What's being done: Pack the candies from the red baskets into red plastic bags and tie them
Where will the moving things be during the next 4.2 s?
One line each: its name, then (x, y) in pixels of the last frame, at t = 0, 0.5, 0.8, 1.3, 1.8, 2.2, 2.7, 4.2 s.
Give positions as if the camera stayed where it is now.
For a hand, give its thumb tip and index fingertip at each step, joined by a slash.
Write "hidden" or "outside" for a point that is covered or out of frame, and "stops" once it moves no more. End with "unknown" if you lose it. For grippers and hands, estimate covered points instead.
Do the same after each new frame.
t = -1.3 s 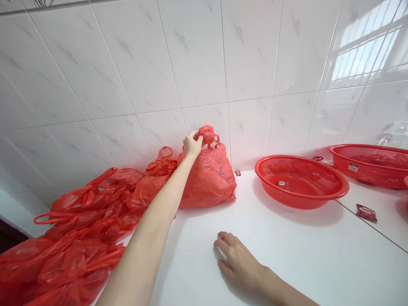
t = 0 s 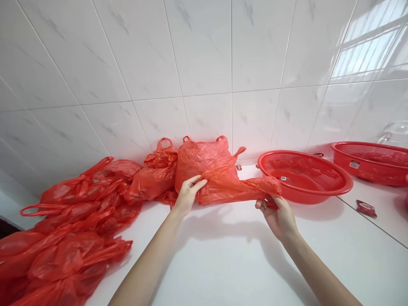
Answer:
open red plastic bag: (231, 185) (220, 217) (222, 229) (223, 218) (231, 204) (235, 208) (233, 216) (228, 221)
left hand: (209, 181)/(209, 179) (224, 199)/(225, 182) (215, 223)/(229, 203) (197, 195)/(211, 188) (211, 195)/(208, 198) (218, 194)/(210, 201) (210, 189)/(210, 178) (211, 221)/(209, 230)
right hand: (267, 191)/(265, 193) (253, 208)/(244, 190) (257, 207)/(248, 188) (264, 201)/(263, 205) (256, 212)/(252, 200) (236, 216)/(230, 216) (235, 222)/(236, 211) (242, 220)/(249, 219)

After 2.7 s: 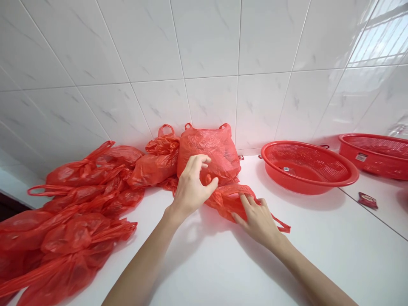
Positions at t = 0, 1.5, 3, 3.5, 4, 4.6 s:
red candy packet with gold characters: hidden hidden (287, 172) (302, 172) (302, 158) (248, 208)
red plastic basket: (308, 167) (308, 167) (307, 164) (321, 165) (312, 168) (312, 168)
left hand: (213, 176)/(213, 165) (212, 207)/(210, 215) unknown
right hand: (236, 209)/(237, 198) (243, 207)/(249, 207) (284, 180)/(283, 168) (296, 172)/(296, 175) (302, 147)/(297, 147) (245, 205)/(244, 201)

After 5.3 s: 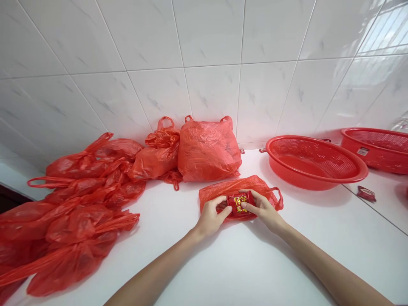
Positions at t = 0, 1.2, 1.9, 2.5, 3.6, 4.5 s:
left hand: (232, 207)/(235, 205) (238, 208)/(240, 202) (232, 200)/(233, 198) (230, 197)/(231, 200) (228, 196)/(229, 205) (238, 209)/(233, 220)
right hand: (241, 202)/(238, 192) (248, 196)/(245, 202) (246, 199)/(250, 208) (245, 204)/(246, 214) stops

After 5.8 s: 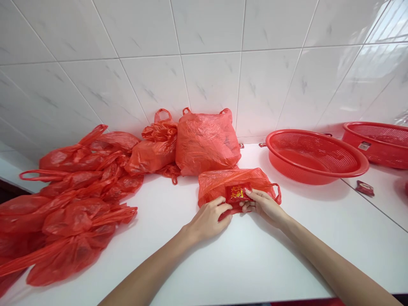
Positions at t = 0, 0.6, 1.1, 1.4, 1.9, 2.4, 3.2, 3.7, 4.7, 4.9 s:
open red plastic bag: (233, 182) (236, 201) (238, 205) (239, 203) (241, 203) (239, 203) (242, 201) (242, 200) (239, 202) (239, 202)
red candy packet with gold characters: (237, 194) (249, 183) (237, 196) (240, 193) (233, 194) (228, 196) (226, 198) stops
left hand: (229, 214)/(232, 215) (238, 230)/(240, 236) (227, 205)/(226, 218) (216, 204)/(221, 191) (220, 203)/(221, 188) (227, 206)/(222, 189) (215, 202)/(218, 192) (224, 203)/(223, 190) (217, 202)/(222, 191) (217, 203)/(223, 192)
right hand: (245, 190)/(242, 198) (250, 185)/(249, 188) (240, 198)/(249, 204) (244, 191)/(249, 199) (242, 198)/(239, 189) (243, 208)/(232, 199) (248, 205)/(249, 205) (244, 207)/(241, 192) (241, 210)/(232, 204) (241, 209)/(232, 203)

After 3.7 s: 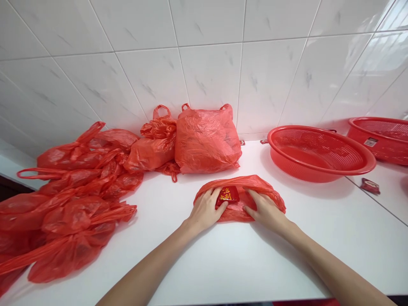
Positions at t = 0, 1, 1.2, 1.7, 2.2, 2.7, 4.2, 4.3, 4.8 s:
right hand: (245, 206)/(242, 190) (241, 208)/(232, 202) (241, 207)/(233, 201) (242, 207)/(234, 202) (242, 207)/(234, 201) (242, 210)/(228, 195) (241, 212)/(226, 198) stops

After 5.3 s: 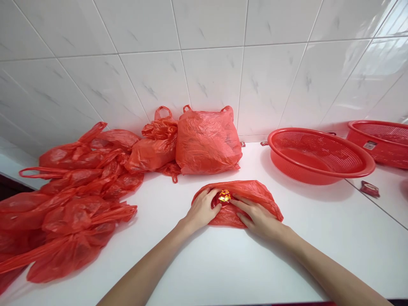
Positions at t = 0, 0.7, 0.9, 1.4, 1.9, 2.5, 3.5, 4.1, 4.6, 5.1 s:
open red plastic bag: (238, 203) (239, 208) (241, 208) (242, 209) (242, 210) (242, 210) (241, 195) stops
red candy packet with gold characters: (224, 196) (231, 196) (235, 198) (234, 198) (234, 199) (235, 195) (229, 193) stops
left hand: (218, 203)/(222, 192) (223, 201)/(229, 190) (226, 203)/(232, 194) (226, 197)/(226, 186) (226, 198)/(226, 187) (230, 205)/(224, 183) (218, 198)/(220, 185) (218, 204)/(223, 189) (219, 201)/(222, 190) (215, 200)/(220, 192)
right hand: (240, 212)/(226, 200) (239, 200)/(238, 193) (239, 197)/(239, 191) (240, 198)/(240, 189) (240, 198)/(240, 190) (242, 197)/(241, 188) (243, 202)/(239, 200) (242, 205)/(234, 197) (243, 205)/(235, 195) (244, 203)/(236, 194)

